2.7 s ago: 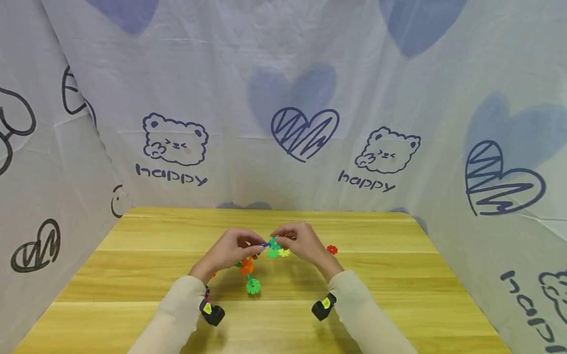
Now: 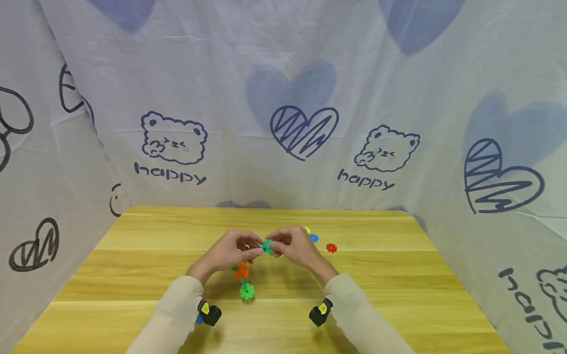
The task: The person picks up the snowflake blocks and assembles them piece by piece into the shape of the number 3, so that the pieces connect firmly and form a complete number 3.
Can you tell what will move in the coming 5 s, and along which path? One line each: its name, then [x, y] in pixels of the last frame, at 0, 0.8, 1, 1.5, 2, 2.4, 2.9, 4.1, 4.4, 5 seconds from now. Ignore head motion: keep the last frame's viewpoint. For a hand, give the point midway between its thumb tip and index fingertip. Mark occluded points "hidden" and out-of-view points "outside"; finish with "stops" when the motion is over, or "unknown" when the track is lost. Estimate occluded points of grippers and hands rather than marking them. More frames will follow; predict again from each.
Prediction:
teal snowflake block: [268, 247] [257, 240] [257, 240] [256, 239] [256, 239] [258, 238] [258, 237] [262, 239] stops
light green snowflake block: [272, 252] [272, 252] [272, 252] [273, 254] [275, 257] [276, 255] [277, 249] [281, 239] [278, 238] [275, 237]
left hand: [263, 244] [255, 237] [254, 236] [254, 236] [255, 236] [255, 235] [256, 234] [260, 236] stops
right hand: [267, 238] [273, 244] [270, 246] [268, 250] [270, 252] [273, 246] [273, 240] [278, 233] stops

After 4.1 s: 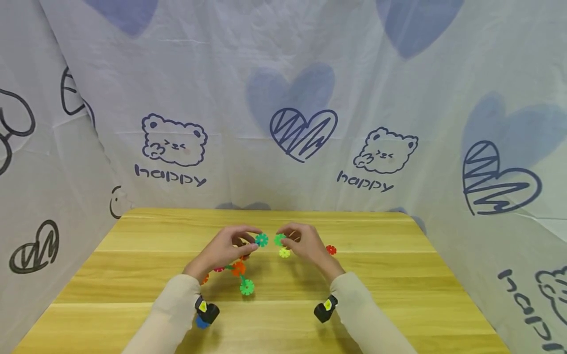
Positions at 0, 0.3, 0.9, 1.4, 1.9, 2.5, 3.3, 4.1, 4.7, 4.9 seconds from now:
multicolored snowflake block chain: [238, 268] [239, 267] [240, 268] [242, 270] [245, 271] [259, 270] stops
light green snowflake block: [280, 240] [277, 239] [274, 239] [271, 241] [270, 239] [272, 230] [256, 232] stops
yellow snowflake block: [284, 253] [284, 253] [284, 253] [284, 253] [284, 253] [284, 253] [284, 253] [284, 253] [288, 246] [290, 242]
left hand: [260, 237] [261, 236] [260, 236] [260, 236] [259, 234] [264, 225] stops
right hand: [277, 234] [275, 235] [273, 236] [272, 238] [271, 237] [271, 228] [280, 243] [279, 250] [280, 242] [282, 238]

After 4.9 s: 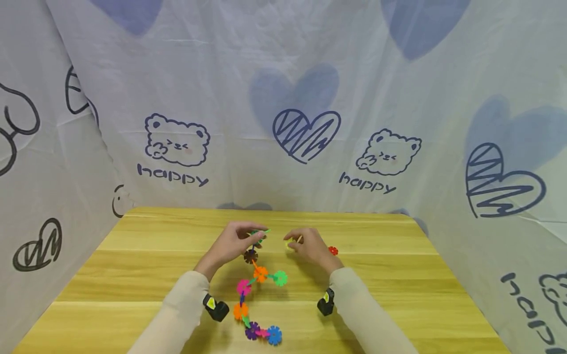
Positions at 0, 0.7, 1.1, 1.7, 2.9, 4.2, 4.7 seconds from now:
yellow snowflake block: [292, 243] [290, 233] [286, 229] [280, 228] [274, 230] stops
right hand: [284, 239] [284, 226] [282, 223] [277, 221] [273, 222] [272, 222] [276, 217]

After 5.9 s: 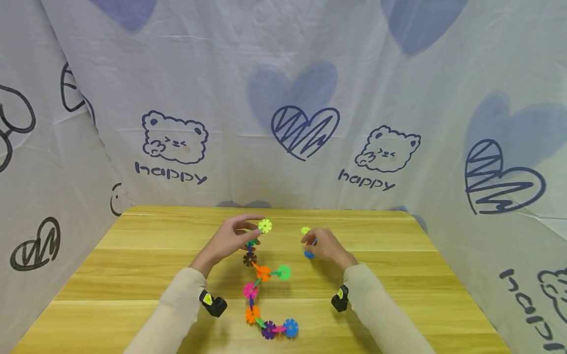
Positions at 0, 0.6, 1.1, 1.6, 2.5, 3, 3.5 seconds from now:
blue snowflake block: [309, 254] [309, 253] [310, 255] [310, 253] [297, 233] [288, 227] [282, 226]
right hand: [301, 241] [303, 249] [304, 250] [305, 246] [292, 228] [285, 223] [280, 223]

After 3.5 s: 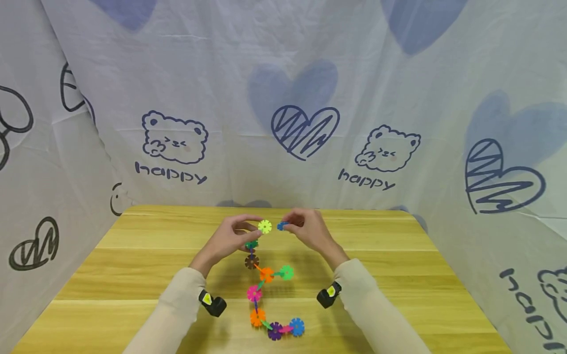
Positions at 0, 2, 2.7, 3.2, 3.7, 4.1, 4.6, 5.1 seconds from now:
teal snowflake block: [252, 244] [255, 243] [254, 240] [254, 241] [255, 242] [265, 241] [260, 238] [257, 240]
yellow snowflake block: [265, 226] [268, 225] [268, 223] [267, 225] [267, 225] [277, 225] [271, 220] [269, 220]

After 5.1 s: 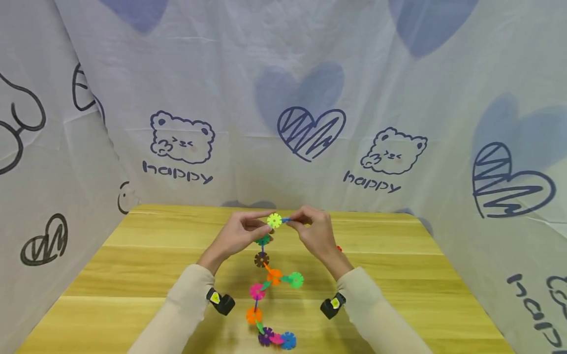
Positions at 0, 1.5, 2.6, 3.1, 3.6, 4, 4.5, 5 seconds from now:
yellow snowflake block: [275, 220] [272, 227] [264, 224] stops
blue snowflake block: [286, 220] [280, 226] [275, 223] [273, 220] [276, 218] stops
red snowflake block: [339, 249] [339, 249] [339, 249] [336, 250] [334, 249] [335, 249] [323, 234] [308, 223]
right hand: [285, 220] [280, 224] [329, 241] [331, 247] [328, 246] [329, 244] [316, 230] [303, 216]

